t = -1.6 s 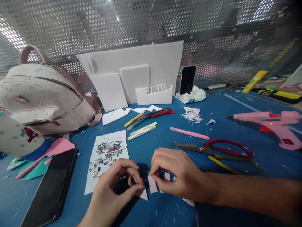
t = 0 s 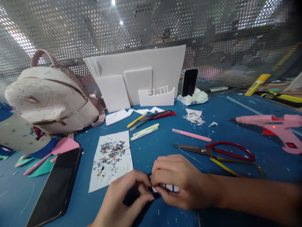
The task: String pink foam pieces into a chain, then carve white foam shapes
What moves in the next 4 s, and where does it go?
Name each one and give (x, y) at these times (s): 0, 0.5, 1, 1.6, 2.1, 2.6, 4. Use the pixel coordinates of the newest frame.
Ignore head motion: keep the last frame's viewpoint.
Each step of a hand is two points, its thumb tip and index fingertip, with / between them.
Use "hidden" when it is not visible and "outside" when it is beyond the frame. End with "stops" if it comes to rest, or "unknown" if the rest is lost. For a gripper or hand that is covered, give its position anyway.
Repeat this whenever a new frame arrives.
tiny pink bead: hidden hidden hidden (112, 158) (144, 181) (145, 183) (146, 184)
thin clear thread: (153, 187) (154, 188) (153, 181) (153, 182) (154, 177) stops
left hand: (152, 194)/(151, 192) (145, 195)/(152, 205) (112, 157)/(112, 161) (111, 156)/(111, 159) (140, 179)/(142, 183) (141, 179)/(143, 180) (142, 180)/(143, 179)
right hand: (158, 186)/(155, 190) (158, 185)/(159, 192) (159, 180)/(158, 186) (158, 181)/(158, 186) (158, 179)/(159, 180) stops

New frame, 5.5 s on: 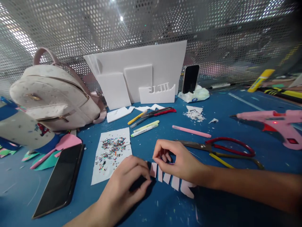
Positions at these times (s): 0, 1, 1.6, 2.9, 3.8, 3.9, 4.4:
thin clear thread: (153, 159) (153, 170) (152, 172) (152, 170) (153, 163) (154, 163) (154, 167)
left hand: (147, 176)/(151, 181) (150, 171)/(147, 168) (150, 170)/(145, 165) (150, 170)/(147, 165) (144, 167)/(142, 164) stops
right hand: (156, 160)/(157, 161) (155, 170)/(155, 171) (153, 172)/(153, 173) (152, 169)/(153, 171) (155, 164)/(155, 165) (156, 164)/(156, 165) (157, 168)/(156, 169)

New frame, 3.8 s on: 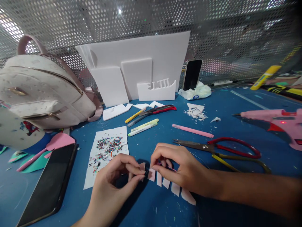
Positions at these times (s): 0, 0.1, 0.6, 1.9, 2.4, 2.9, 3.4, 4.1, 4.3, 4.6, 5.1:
thin clear thread: (151, 167) (152, 167) (153, 171) (151, 176) (150, 175) (154, 161) (152, 168) (149, 180) stops
left hand: (141, 171)/(139, 168) (141, 172)/(139, 168) (142, 172)/(140, 168) (145, 175)/(152, 181) (144, 174)/(150, 176) (141, 172)/(146, 175) (145, 177)/(151, 179) (135, 171)/(142, 169) (110, 141)/(113, 139) (103, 138)/(106, 138) (107, 136)/(107, 138)
right hand: (153, 167)/(154, 169) (155, 168)/(155, 169) (156, 173)/(154, 174) (154, 176)/(154, 179) (154, 176)/(153, 179) (155, 160)/(159, 163) (152, 182)/(152, 178) (151, 180)/(152, 181) stops

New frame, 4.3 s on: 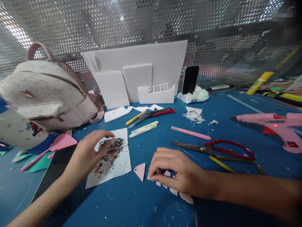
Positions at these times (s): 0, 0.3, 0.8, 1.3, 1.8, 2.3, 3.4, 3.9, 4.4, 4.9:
tiny bead: hidden hidden hidden hidden (110, 140) (143, 175) (148, 181) (148, 181) (150, 183) (150, 183)
left hand: (112, 142)/(115, 140) (105, 139)/(108, 140) (108, 138)/(108, 139) (108, 136)/(107, 139) (113, 140)/(109, 141) (140, 171)/(142, 167) (145, 178)/(144, 164) (144, 178)/(144, 166) (146, 180)/(146, 169) (147, 182)/(147, 172)
right hand: (151, 178)/(152, 181) (151, 179)/(152, 182) (151, 179)/(152, 182) (151, 179)/(152, 184) (152, 179)/(152, 183) (153, 176)/(154, 178) (154, 178)/(155, 181) (154, 177)/(155, 181) (155, 179)/(155, 183) (155, 181)/(156, 186)

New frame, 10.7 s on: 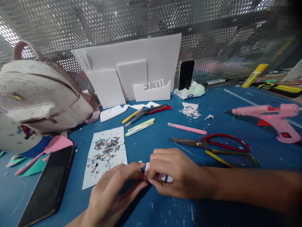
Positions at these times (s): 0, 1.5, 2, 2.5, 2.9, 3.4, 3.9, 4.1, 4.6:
left hand: (142, 181)/(142, 166) (145, 183)/(147, 169) (144, 182)/(146, 168) (139, 178)/(146, 169) (135, 174)/(142, 162) (146, 187)/(143, 184) (144, 178)/(147, 183) (141, 177)/(146, 183) (139, 178)/(144, 184)

